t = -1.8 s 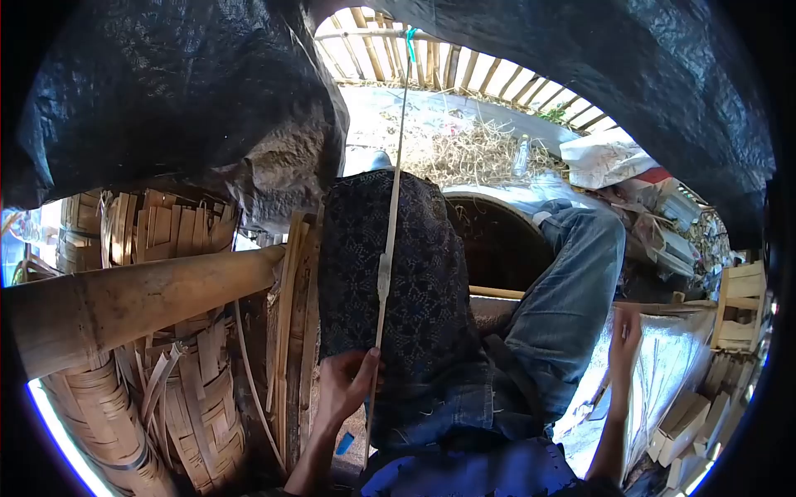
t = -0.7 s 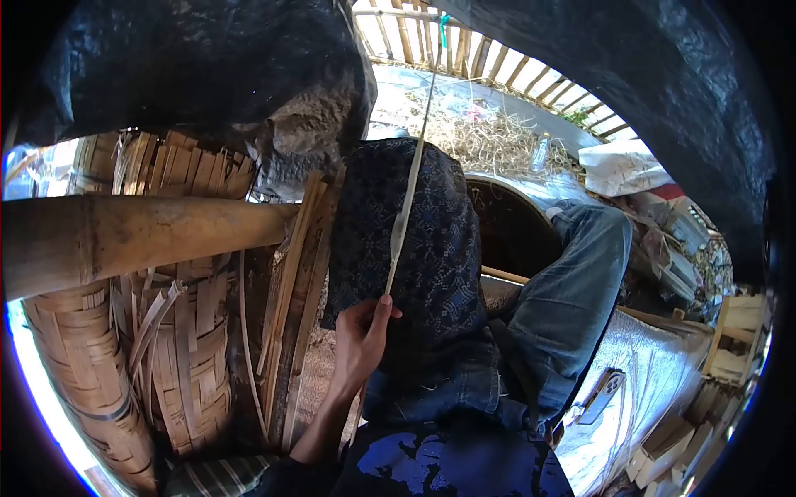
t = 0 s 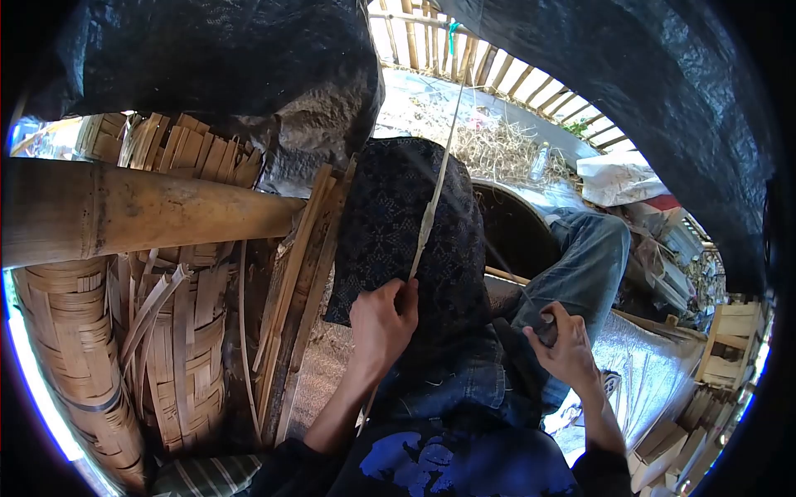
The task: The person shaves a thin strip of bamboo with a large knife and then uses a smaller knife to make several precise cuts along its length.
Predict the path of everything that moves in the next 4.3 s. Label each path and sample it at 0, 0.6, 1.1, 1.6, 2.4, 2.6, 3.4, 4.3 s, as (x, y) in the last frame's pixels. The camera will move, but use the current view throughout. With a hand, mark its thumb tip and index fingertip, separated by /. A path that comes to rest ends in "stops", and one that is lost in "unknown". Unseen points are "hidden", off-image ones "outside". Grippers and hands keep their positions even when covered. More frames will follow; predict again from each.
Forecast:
thin bamboo strip: (427, 225) (423, 227) (426, 220) (433, 219) (438, 220) (439, 213) (430, 216) (429, 212)
large steel knife: (504, 267) (436, 272) (434, 269) (437, 264) (435, 275) (438, 253) (416, 286) (431, 254)
left hand: (411, 283)/(405, 297) (394, 291)/(403, 306) (392, 297)/(388, 326) (400, 300)/(398, 328) (408, 304)/(408, 328) (408, 305)/(411, 328) (386, 310)/(392, 346) (399, 319)/(398, 343)
right hand: (527, 330)/(550, 310) (503, 335)/(525, 323) (500, 334)/(525, 324) (508, 330)/(530, 310) (504, 314)/(526, 296) (504, 311)/(520, 285) (494, 335)/(515, 315) (500, 304)/(525, 289)

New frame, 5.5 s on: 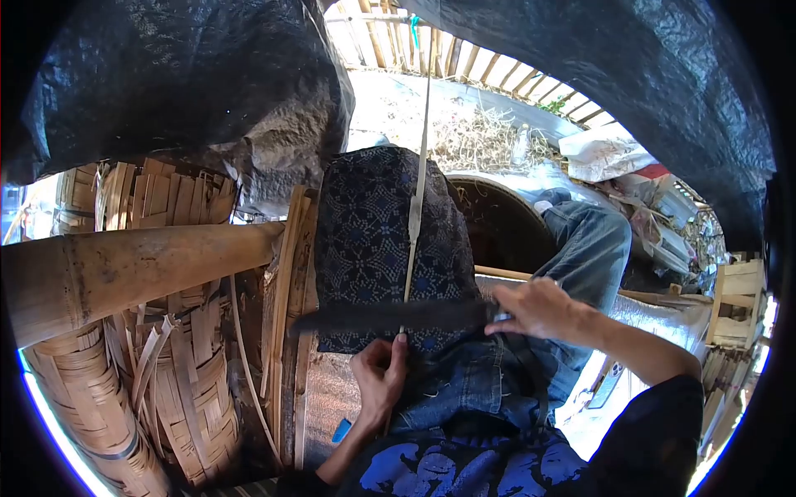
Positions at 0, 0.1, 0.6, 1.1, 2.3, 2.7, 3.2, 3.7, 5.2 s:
thin bamboo strip: (414, 219) (417, 211) (416, 210) (420, 210) (423, 201) (414, 201) (421, 189) (428, 186) (410, 192)
large steel knife: (404, 316) (414, 242) (412, 281) (410, 314) (420, 229) (401, 289) (413, 213) (409, 212) (386, 215)
left hand: (401, 334)/(402, 355) (402, 337)/(403, 358) (401, 336)/(399, 359) (403, 340)/(400, 360) (392, 337)/(395, 369) (394, 339)/(393, 365) (399, 345)/(399, 369) (406, 336)/(404, 360) (364, 296)/(358, 308)
right hand: (489, 330)/(507, 299) (487, 287)/(514, 272) (486, 312)/(507, 293) (491, 318)/(510, 291) (493, 278)/(515, 269) (482, 297)/(506, 273) (484, 252)/(508, 235) (479, 257)/(505, 247) (456, 256)/(489, 250)

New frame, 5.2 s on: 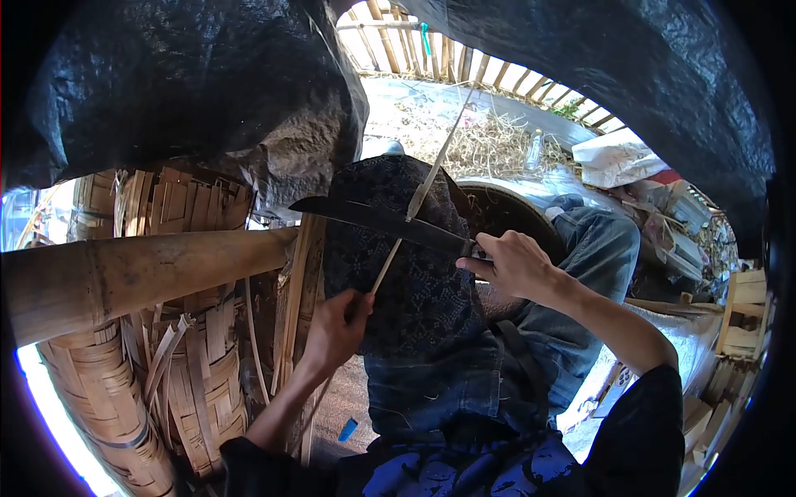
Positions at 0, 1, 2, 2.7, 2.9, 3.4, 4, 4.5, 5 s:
thin bamboo strip: (417, 201) (401, 238) (404, 228) (413, 222) (419, 225) (422, 220) (428, 217) (436, 212) (430, 219)
large steel knife: (393, 224) (386, 307) (393, 277) (396, 260) (405, 250) (395, 268) (407, 279) (412, 222) (399, 287)
left hand: (370, 301)/(365, 312) (389, 321)/(397, 345) (389, 326)/(393, 353) (400, 326)/(404, 354) (404, 330)/(407, 358) (405, 335)/(413, 361) stops
right hand: (460, 265)/(494, 259) (463, 326)/(492, 305) (468, 315)/(496, 301) (473, 297)/(505, 282) (480, 278)/(511, 264) (474, 302)/(502, 283) (490, 291)/(514, 269) (470, 243)/(491, 287) (475, 320)/(504, 297)

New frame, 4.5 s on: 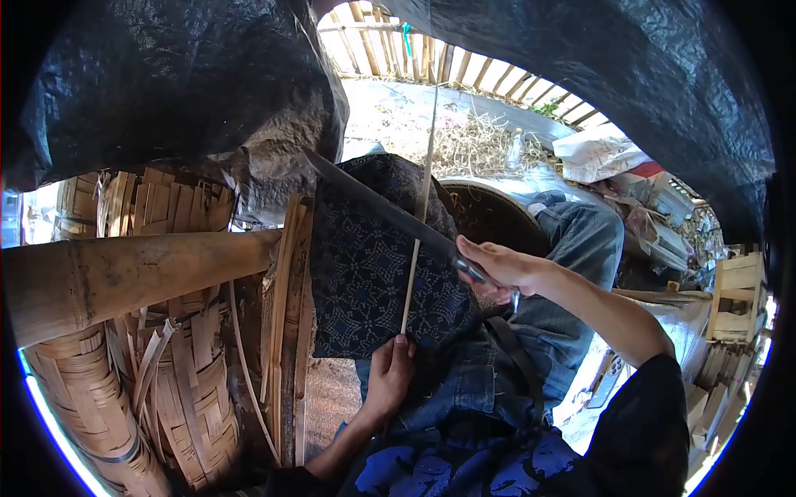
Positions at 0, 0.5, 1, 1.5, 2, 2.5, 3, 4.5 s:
thin bamboo strip: (422, 207) (416, 214) (416, 209) (407, 226) (410, 243) (407, 240) (405, 238) (405, 245)
large steel knife: (398, 217) (386, 284) (397, 235) (401, 243) (465, 172) (442, 211) (440, 191) (425, 235)
left hand: (400, 333)/(411, 356) (396, 334)/(408, 357) (396, 335)/(410, 356) (377, 360)/(386, 363) (367, 363)/(373, 369) (385, 317)/(377, 313) (390, 317)/(388, 310) (390, 315)/(389, 307)
right hand: (457, 237)/(480, 279) (466, 313)/(493, 290) (475, 275)/(503, 259) (492, 311)/(488, 304) (509, 228)/(522, 217) (514, 269)/(517, 252) (517, 257)/(517, 232) (531, 272)/(525, 246)

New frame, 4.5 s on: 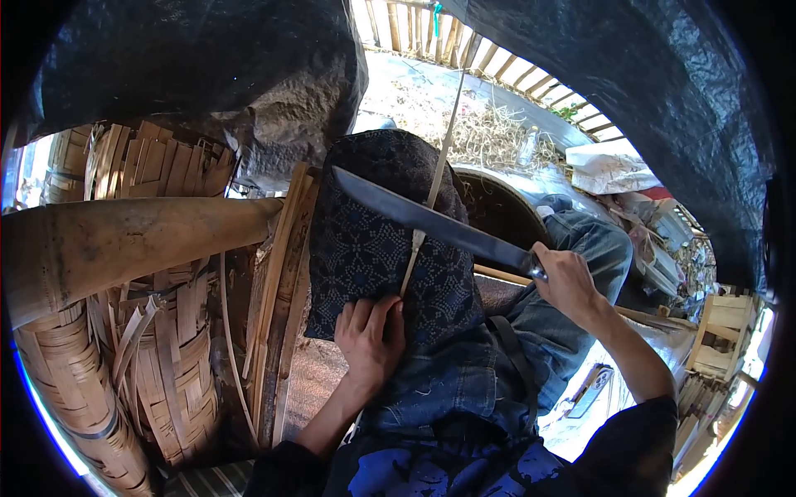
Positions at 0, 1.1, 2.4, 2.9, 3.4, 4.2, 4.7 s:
large steel knife: (438, 225) (430, 222) (432, 218) (436, 214) (470, 165) (445, 218) (475, 184)
right hand: (540, 278)/(539, 251) (517, 286)/(514, 253) (526, 276)/(526, 251) (531, 279)/(528, 253) (544, 265)/(548, 240) (534, 282)/(532, 259) (545, 273)/(547, 249)

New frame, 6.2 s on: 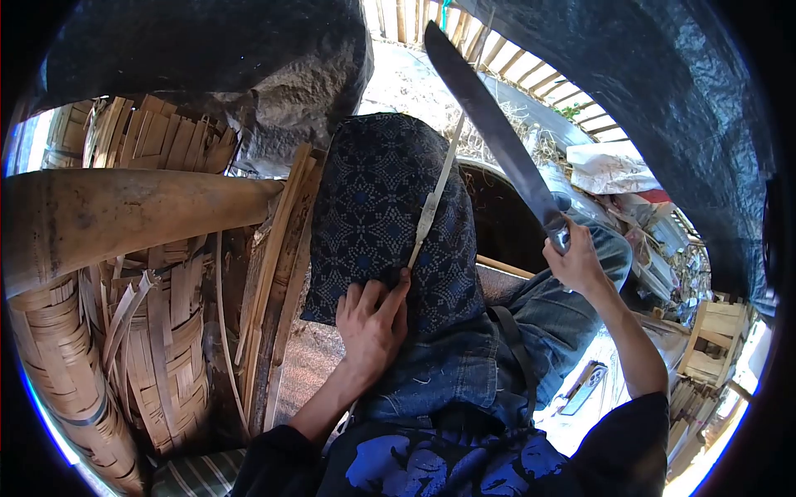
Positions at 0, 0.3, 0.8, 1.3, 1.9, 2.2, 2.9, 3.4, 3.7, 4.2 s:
thin bamboo strip: (427, 216) (426, 217) (429, 218) (425, 224) (425, 228) (421, 232) (416, 241) (419, 238) (420, 247) (417, 246)
large steel knife: (498, 134) (464, 162) (462, 187) (445, 201) (443, 204) (493, 142) (432, 218) (444, 189) (435, 220) (467, 176)
left hand: (394, 295)/(407, 277) (394, 296)/(405, 277) (398, 298)/(408, 274) (397, 298)/(407, 278) (397, 297)/(406, 281) (399, 296)/(407, 276) (398, 294)/(403, 286) (397, 293)/(401, 292) stops
right hand: (551, 239)/(558, 216) (553, 252)/(549, 221) (537, 268)/(534, 247) (534, 271)/(534, 251) (531, 277)/(529, 257) (550, 253)/(555, 230) (529, 285)/(531, 261) (538, 275)/(535, 247) (529, 284)/(530, 267) (546, 268)/(547, 240)

